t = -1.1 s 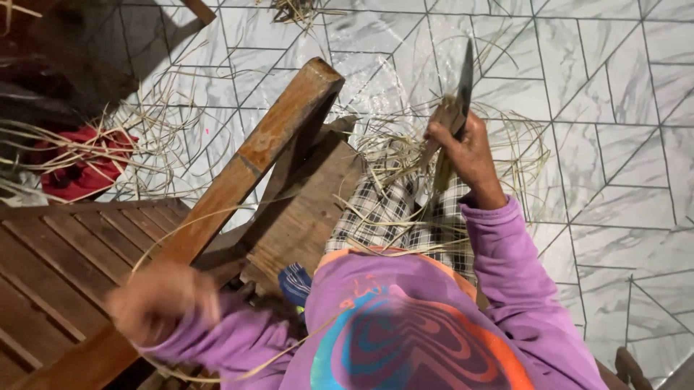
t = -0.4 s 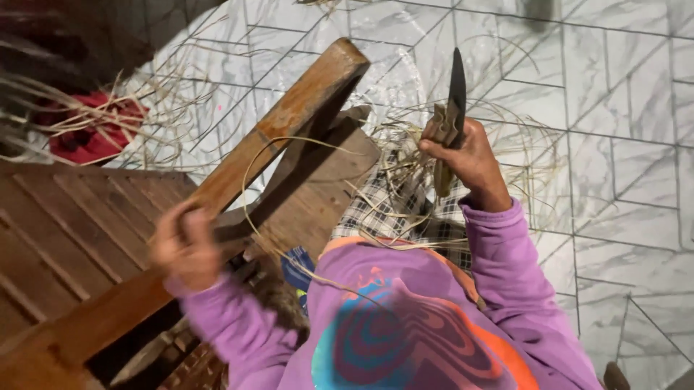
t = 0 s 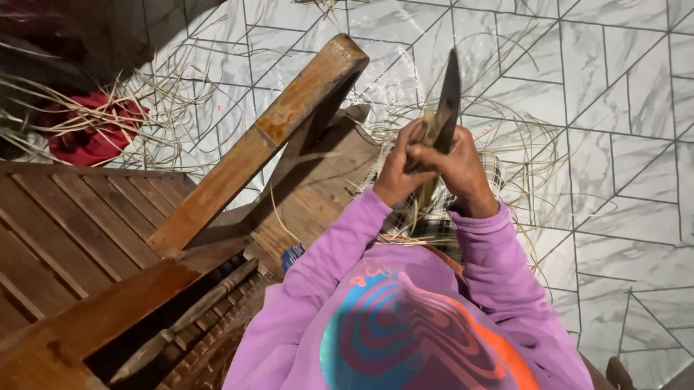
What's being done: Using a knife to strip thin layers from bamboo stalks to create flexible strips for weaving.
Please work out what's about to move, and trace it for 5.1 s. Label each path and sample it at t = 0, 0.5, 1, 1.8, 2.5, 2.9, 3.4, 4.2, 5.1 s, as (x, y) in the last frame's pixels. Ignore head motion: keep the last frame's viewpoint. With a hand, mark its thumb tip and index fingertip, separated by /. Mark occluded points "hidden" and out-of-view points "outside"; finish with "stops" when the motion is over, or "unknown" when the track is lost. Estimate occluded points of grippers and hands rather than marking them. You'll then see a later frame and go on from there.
knife with yellow-green handle: (442, 130) (456, 129) (486, 147) (511, 157) (500, 163) (486, 151) (529, 157) (436, 165) (416, 167)
bundle of bamboo strips: (425, 141) (401, 138) (410, 157) (417, 151) (415, 156) (425, 145) (399, 90) (427, 118) (411, 124)
left hand: (442, 170)/(421, 116) (417, 140)/(421, 144) (426, 163)/(424, 160) (428, 162)/(414, 169) (440, 159)/(431, 170) (446, 143)/(436, 155) (396, 54)/(397, 57) (411, 86)/(431, 101) (393, 92)/(394, 131)
right hand: (408, 150)/(411, 142) (454, 120)/(428, 119) (445, 134)/(463, 95) (458, 147)/(469, 111) (482, 146)/(463, 121) (459, 139)/(455, 135) (518, 147)/(506, 157) (435, 156)/(427, 161) (480, 155)/(474, 158)

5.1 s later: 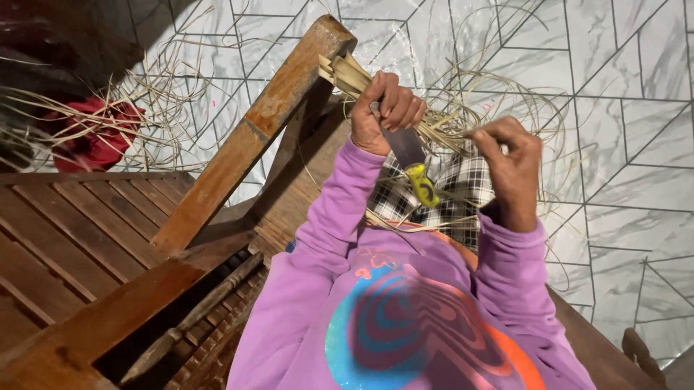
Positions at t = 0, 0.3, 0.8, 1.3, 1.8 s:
knife with yellow-green handle: (404, 149) (410, 151) (400, 151) (387, 148) (388, 143)
bundle of bamboo strips: (396, 105) (400, 110) (392, 111) (384, 113) (380, 106)
left hand: (375, 72)/(379, 113) (384, 80)/(386, 122) (364, 81)/(370, 117) (329, 76)/(341, 111) (314, 66)/(333, 103)
right hand: (471, 133)/(464, 136) (442, 129)/(442, 127) (536, 102)/(533, 106) (658, 124)/(647, 124) (562, 154)/(551, 156)

